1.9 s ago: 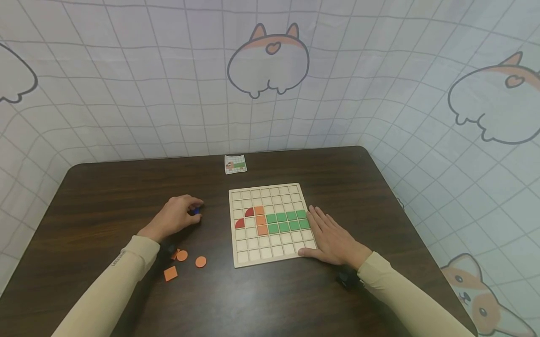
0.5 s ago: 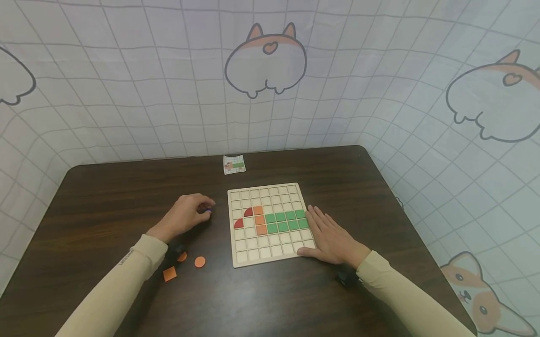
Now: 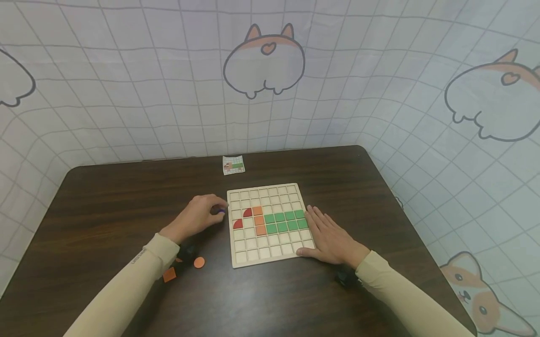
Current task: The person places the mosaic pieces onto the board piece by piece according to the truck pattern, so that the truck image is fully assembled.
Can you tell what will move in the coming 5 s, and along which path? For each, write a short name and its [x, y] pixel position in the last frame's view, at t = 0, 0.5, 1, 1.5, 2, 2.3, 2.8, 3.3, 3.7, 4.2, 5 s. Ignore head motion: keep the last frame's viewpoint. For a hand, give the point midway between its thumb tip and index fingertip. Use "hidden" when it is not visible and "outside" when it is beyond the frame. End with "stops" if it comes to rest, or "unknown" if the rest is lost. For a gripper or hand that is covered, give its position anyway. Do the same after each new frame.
blue semicircle mosaic piece: [221, 211] [234, 213] [246, 217] [248, 221] stops
left hand: [227, 208] [241, 211] [251, 215] [254, 219] [255, 220] [255, 220] [254, 218] [243, 214] [230, 216] [216, 220] [187, 238]

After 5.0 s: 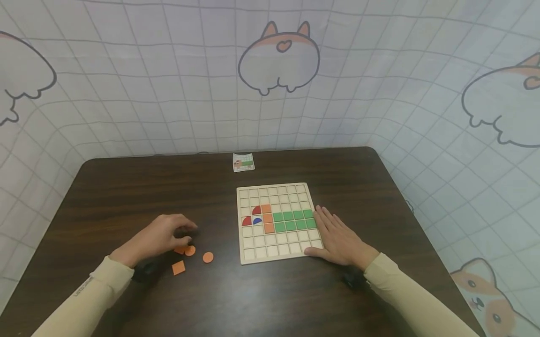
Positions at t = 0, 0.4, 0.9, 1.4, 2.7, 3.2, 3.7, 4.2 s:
orange square mosaic piece: [181, 250] [181, 250] [181, 248] [182, 244] [202, 232] [210, 228] [229, 225] [245, 226]
left hand: [196, 232] [186, 242] [186, 245] [187, 243] [204, 230] [213, 226] [231, 224] [249, 225]

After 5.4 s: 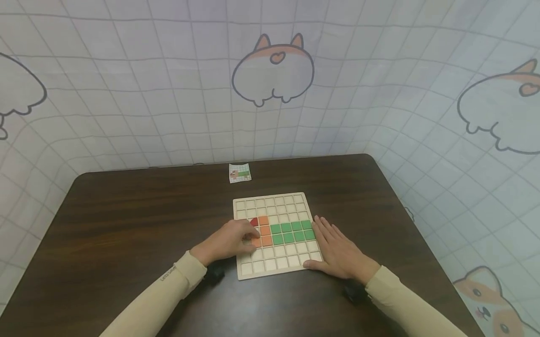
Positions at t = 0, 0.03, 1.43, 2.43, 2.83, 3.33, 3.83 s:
left hand: [257, 239] [257, 239] [242, 236] [188, 257] [183, 276] [180, 282] [179, 280]

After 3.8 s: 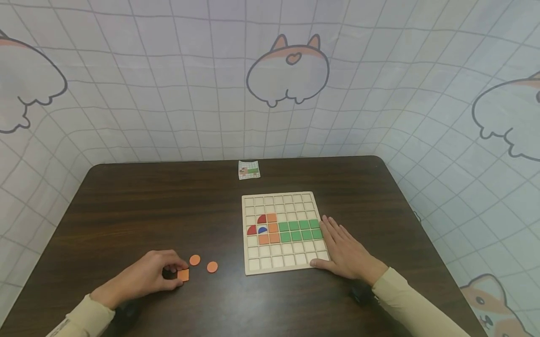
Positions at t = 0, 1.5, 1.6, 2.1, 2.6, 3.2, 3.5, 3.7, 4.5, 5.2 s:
orange square mosaic piece: [183, 275] [204, 252] [207, 250] [221, 246] [234, 241] [246, 240] [249, 239] stops
left hand: [188, 272] [208, 251] [210, 250] [224, 245] [236, 240] [249, 238] stops

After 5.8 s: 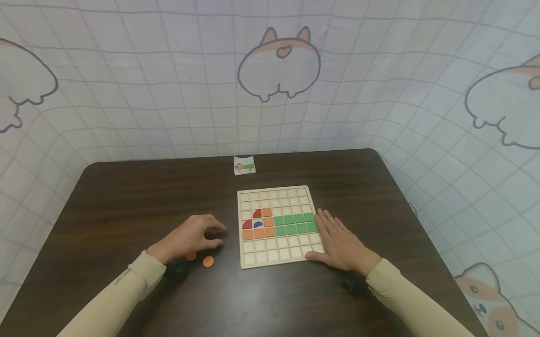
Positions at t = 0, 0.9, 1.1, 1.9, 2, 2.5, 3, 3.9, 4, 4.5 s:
orange round mosaic piece: [208, 261] [208, 261] [208, 261] [210, 259] [210, 258] [217, 254] [227, 249] [251, 239] [256, 237] [271, 234]
left hand: [225, 236] [216, 255] [216, 256] [218, 255] [218, 255] [224, 251] [234, 247] [257, 237] [262, 235] [276, 232]

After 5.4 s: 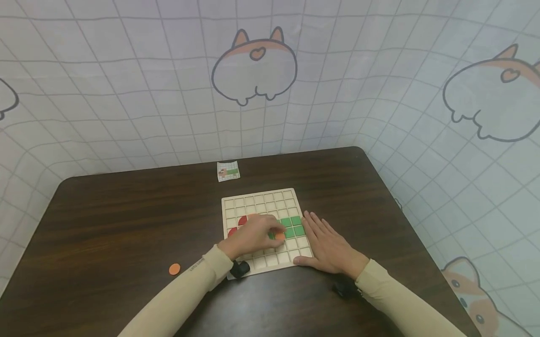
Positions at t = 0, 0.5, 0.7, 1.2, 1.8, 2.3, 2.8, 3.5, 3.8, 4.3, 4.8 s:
orange round mosaic piece: [280, 237] [288, 241] stops
left hand: [283, 236] [291, 237] [292, 239] [294, 239] [296, 239] [287, 238] [262, 241] [229, 244] [211, 246] [191, 252] [184, 262]

